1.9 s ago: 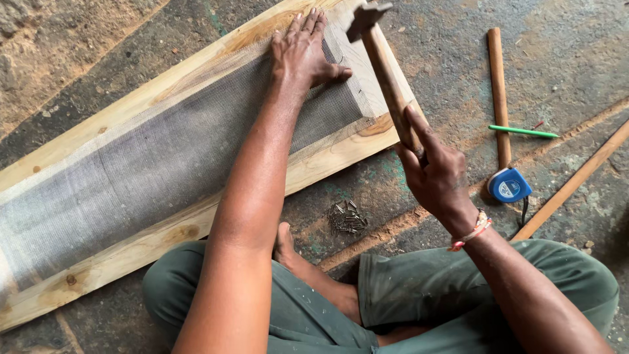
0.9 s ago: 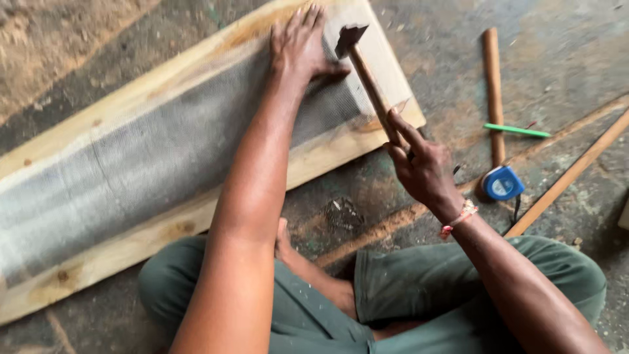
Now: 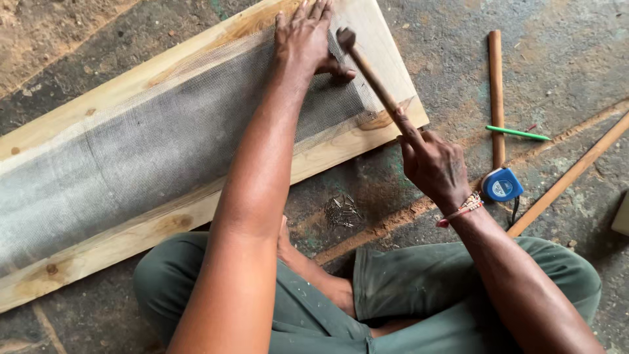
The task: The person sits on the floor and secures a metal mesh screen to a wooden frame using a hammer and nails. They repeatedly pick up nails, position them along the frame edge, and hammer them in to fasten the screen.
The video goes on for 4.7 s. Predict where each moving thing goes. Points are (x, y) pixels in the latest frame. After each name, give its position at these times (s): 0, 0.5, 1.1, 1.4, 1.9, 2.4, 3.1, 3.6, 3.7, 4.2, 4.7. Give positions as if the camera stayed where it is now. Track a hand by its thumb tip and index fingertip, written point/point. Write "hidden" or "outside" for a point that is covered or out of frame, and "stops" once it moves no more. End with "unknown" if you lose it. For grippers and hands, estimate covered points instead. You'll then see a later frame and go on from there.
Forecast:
wooden-handled hammer: (378, 88) (389, 79) (383, 95) (394, 92) (414, 103) (409, 92) (397, 84) stops
small metal nail: hidden hidden hidden hidden hidden (346, 165) (327, 38) (323, 35) (323, 34) hidden hidden
left hand: (352, 81)/outside (349, 84)/(327, 4) (347, 84)/(328, 11) (336, 100)/(336, 81) (329, 183)/(334, 186) (345, 168)/(346, 165) (326, 36)/(331, 33) (323, 36)/(325, 29) (321, 36)/(323, 29) (316, 25)/(319, 15) (309, 26)/(316, 14)
right hand: (404, 139)/(405, 107) (402, 145)/(401, 113) (404, 144)/(404, 116) (407, 142)/(415, 109) (416, 134)/(424, 102) (417, 136)/(422, 107) (409, 132)/(412, 104) (406, 133)/(409, 106) stops

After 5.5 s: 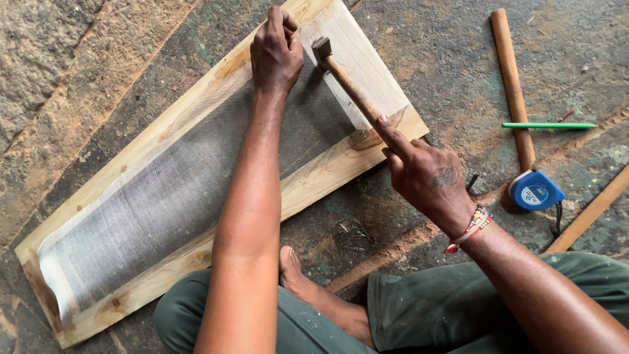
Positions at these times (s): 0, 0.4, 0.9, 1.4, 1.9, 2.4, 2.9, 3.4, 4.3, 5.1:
wooden-handled hammer: (361, 100) (363, 99) (368, 92) (370, 92) (365, 82) (360, 81) (360, 79) (375, 71) (382, 71) (360, 71)
left hand: (288, 29)/(290, 24) (292, 31)/(291, 29) (303, 44)/(303, 40) (302, 47)/(303, 43) (299, 44)/(300, 30) (319, 38)/(282, 4) (317, 40)/(283, 6) (306, 47)/(302, 7) (313, 60)/(307, 29) (314, 42)/(305, 5)
right hand: (391, 152)/(381, 117) (389, 152)/(383, 118) (390, 147)/(394, 111) (391, 146)/(395, 108) (387, 138)/(390, 103) (387, 138)/(386, 107) (392, 137)/(388, 105) (399, 132)/(400, 101) (404, 131)/(406, 96) (390, 129)/(389, 97)

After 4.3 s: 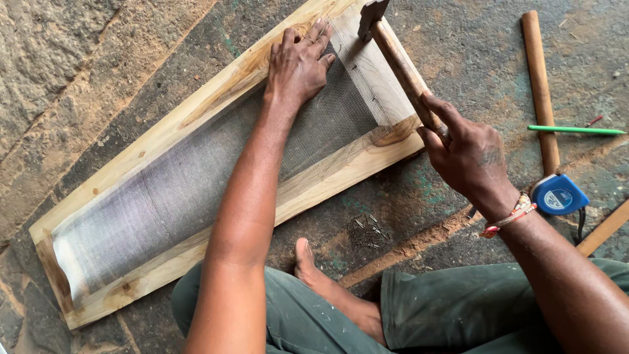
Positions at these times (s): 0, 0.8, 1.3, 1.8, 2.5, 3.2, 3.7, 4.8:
wooden-handled hammer: (403, 71) (383, 68) (370, 66) (378, 45) (422, 16) (434, 2) outside (352, 38)
left hand: (330, 59)/(327, 29) (334, 41)/(328, 5) (330, 35)/outside (327, 32)/outside (322, 24)/outside (317, 27)/outside (322, 31)/outside (325, 31)/outside
right hand: (420, 131)/(425, 96) (408, 127)/(410, 96) (406, 126)/(404, 99) (409, 115)/(407, 84) (498, 29)/(511, 6) outside (461, 9)/outside (389, 90)/(380, 48)

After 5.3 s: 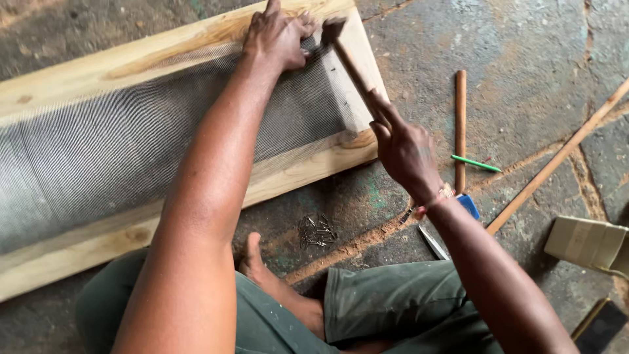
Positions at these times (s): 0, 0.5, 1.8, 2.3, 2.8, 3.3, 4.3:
wooden-handled hammer: (358, 79) (395, 127) (398, 144) (395, 138) stops
small metal nail: hidden hidden hidden hidden hidden (332, 187) (309, 48)
left hand: (297, 69)/(310, 34) (332, 117)/(333, 109) (317, 220)/(321, 215) (310, 220)/(331, 217) (310, 221)/(303, 223) (327, 190)/(329, 189) (307, 52)/(312, 44)
right hand: (377, 124)/(377, 94) (402, 164)/(406, 136) (403, 173)/(405, 148) stops

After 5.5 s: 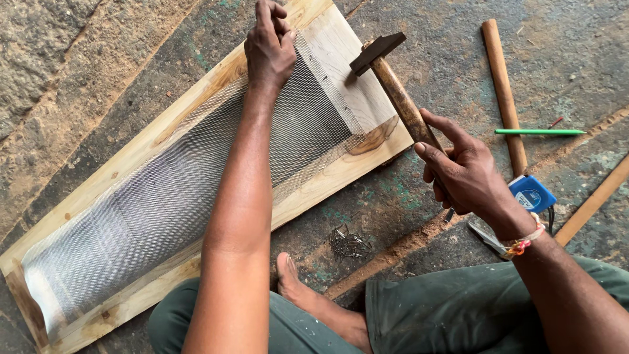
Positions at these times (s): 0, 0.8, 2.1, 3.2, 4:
wooden-handled hammer: (401, 100) (404, 101) (321, 41) (341, 39) (301, 34)
small metal nail: (284, 24) (287, 27) (283, 10) (290, 8) (290, 8)
left hand: (284, 30)/(279, 14) (294, 30)/(286, 9) (283, 9)/outside (277, 19)/(235, 8) (275, 20)/(243, 19)
right hand: (419, 149)/(423, 114) (422, 148)/(424, 111) (353, 87)/(348, 53) (367, 96)/(360, 61) (340, 81)/(329, 48)

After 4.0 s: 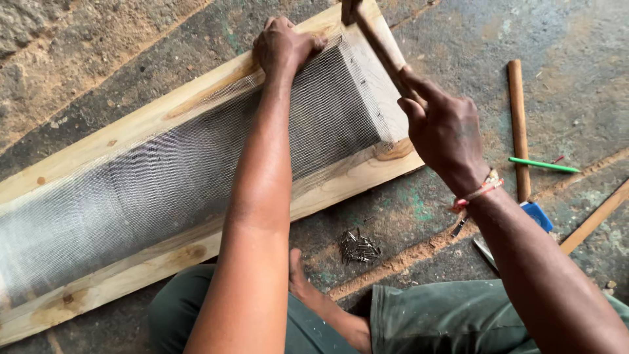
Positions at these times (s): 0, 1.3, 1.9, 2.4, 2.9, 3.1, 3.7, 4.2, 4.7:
wooden-handled hammer: (383, 54) (378, 53) (382, 55) (387, 43) (396, 73) (451, 173) (508, 170) stops
small metal nail: hidden hidden hidden hidden hidden hidden hidden (397, 182) (380, 156)
left hand: (325, 40)/(292, 31) (320, 33)/(286, 17) (319, 34)/(283, 12) (317, 34)/(282, 14) (321, 40)/(275, 8) (338, 56)/(313, 15) (385, 210)/(382, 211) (393, 194)/(395, 196) (376, 156)/(377, 152)
right hand: (403, 99)/(404, 70) (403, 103)/(404, 73) (409, 94)/(408, 67) (397, 95)/(396, 67) (416, 126)/(422, 96) (459, 207)/(465, 182) (503, 199)/(509, 180) stops

